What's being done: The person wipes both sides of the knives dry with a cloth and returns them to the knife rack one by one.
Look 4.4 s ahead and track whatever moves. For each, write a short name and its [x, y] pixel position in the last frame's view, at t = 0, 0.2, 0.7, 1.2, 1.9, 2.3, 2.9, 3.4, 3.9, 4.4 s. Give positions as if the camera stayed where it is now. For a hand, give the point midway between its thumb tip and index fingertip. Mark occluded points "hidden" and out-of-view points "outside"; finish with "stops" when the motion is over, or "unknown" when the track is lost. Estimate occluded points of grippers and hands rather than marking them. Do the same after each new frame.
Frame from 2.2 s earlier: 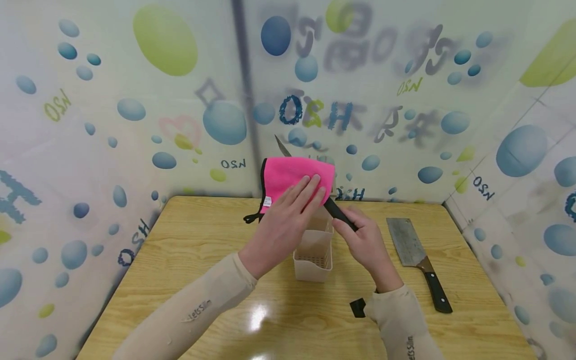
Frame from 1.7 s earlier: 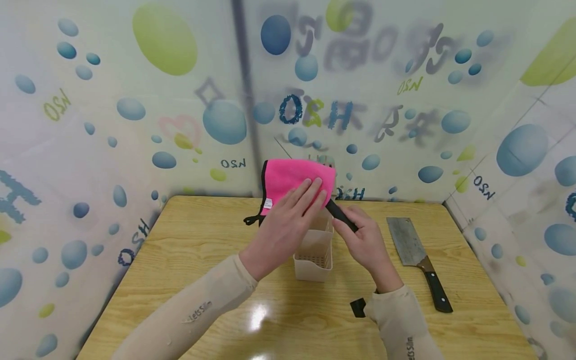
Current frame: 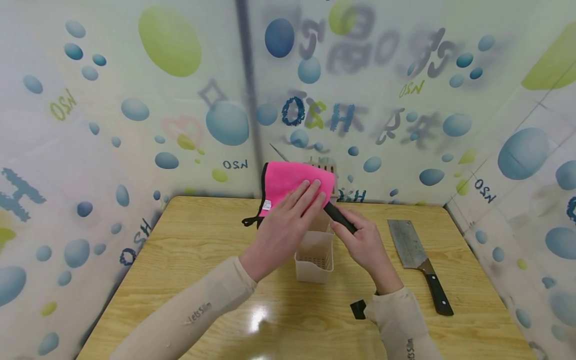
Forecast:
pink cloth with black trim: [293, 187] [290, 185] [288, 184] [296, 193] [299, 194] [292, 190] [279, 186] [266, 182] [257, 176] [255, 174]
left hand: [309, 205] [307, 203] [305, 202] [315, 215] [318, 219] [308, 210] [295, 203] [282, 195] [271, 187] [269, 186]
right hand: [328, 213] [329, 214] [327, 214] [327, 218] [326, 217] [327, 222] [327, 226] [330, 225] [329, 228] [328, 230]

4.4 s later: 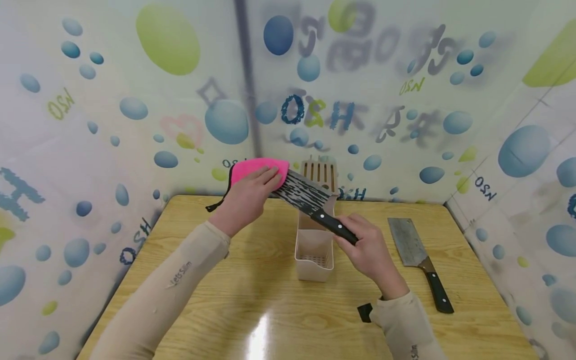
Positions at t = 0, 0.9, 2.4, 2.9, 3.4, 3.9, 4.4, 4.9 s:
pink cloth with black trim: [255, 173] [268, 182] [281, 190] [268, 186] [267, 186] [261, 181] [263, 189] [277, 197]
left hand: [268, 185] [283, 197] [294, 206] [279, 201] [279, 199] [273, 192] [276, 202] [288, 213]

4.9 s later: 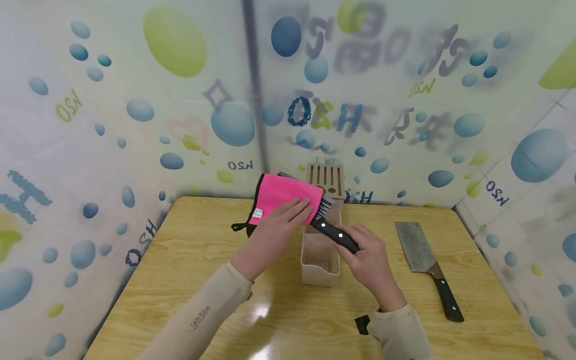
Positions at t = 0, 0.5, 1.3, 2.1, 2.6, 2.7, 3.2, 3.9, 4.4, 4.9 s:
pink cloth with black trim: [284, 201] [291, 204] [297, 209] [298, 209] [292, 204] [291, 203] [282, 193] [272, 186] [282, 192] [298, 198]
left hand: [294, 217] [305, 222] [314, 228] [313, 228] [307, 221] [306, 220] [294, 210] [284, 200] [296, 209] [312, 219]

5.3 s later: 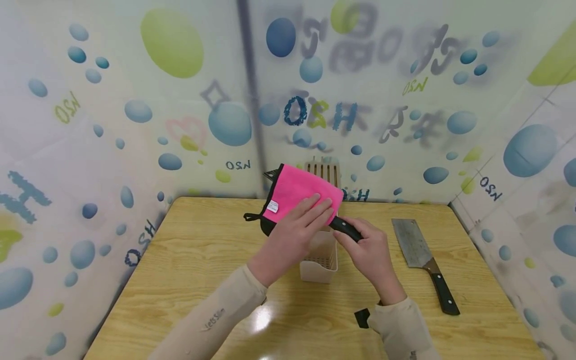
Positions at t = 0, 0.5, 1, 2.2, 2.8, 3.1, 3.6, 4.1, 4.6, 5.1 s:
pink cloth with black trim: [300, 197] [301, 199] [294, 198] [269, 184] [253, 179] [246, 179] [242, 186] [244, 201] [246, 215] [244, 230]
black-handled cleaver with dark patterned blade: [316, 207] [315, 209] [316, 208] [323, 205] [334, 199] [338, 198] [339, 191] [347, 189] [355, 189] [360, 189]
left hand: [318, 221] [322, 221] [313, 217] [278, 191] [257, 182] [250, 183] [247, 190] [249, 205] [253, 217] [254, 228]
right hand: [332, 226] [331, 227] [331, 228] [343, 226] [358, 221] [362, 220] [371, 215] [379, 210] [384, 206] [387, 203]

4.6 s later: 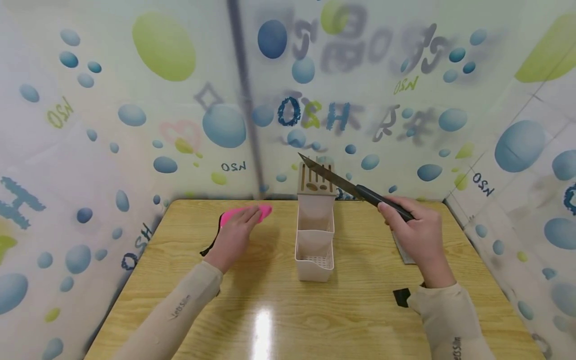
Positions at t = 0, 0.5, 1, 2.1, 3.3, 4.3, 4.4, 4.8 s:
pink cloth with black trim: [241, 216] [240, 231] [241, 241] [245, 250] stops
black-handled cleaver with dark patterned blade: [348, 187] [353, 187] [358, 187] [366, 184] [344, 175] [336, 172] stops
left hand: [249, 218] [250, 229] [255, 240] [289, 228] [298, 229] stops
right hand: [377, 204] [380, 201] [384, 199] [391, 192] [370, 167] [360, 158] stops

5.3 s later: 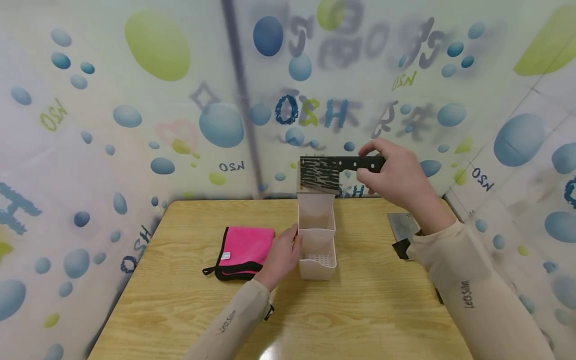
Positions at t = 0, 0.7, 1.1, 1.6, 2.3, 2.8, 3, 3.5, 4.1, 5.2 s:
black-handled cleaver with dark patterned blade: [331, 172] [321, 167] [317, 166] [309, 164] [305, 159] [304, 161] [303, 161] [304, 161] [301, 166] [302, 172]
right hand: [356, 164] [338, 155] [331, 149] [319, 144] [306, 138] [301, 140] [299, 139] [300, 139] [295, 144] [294, 150]

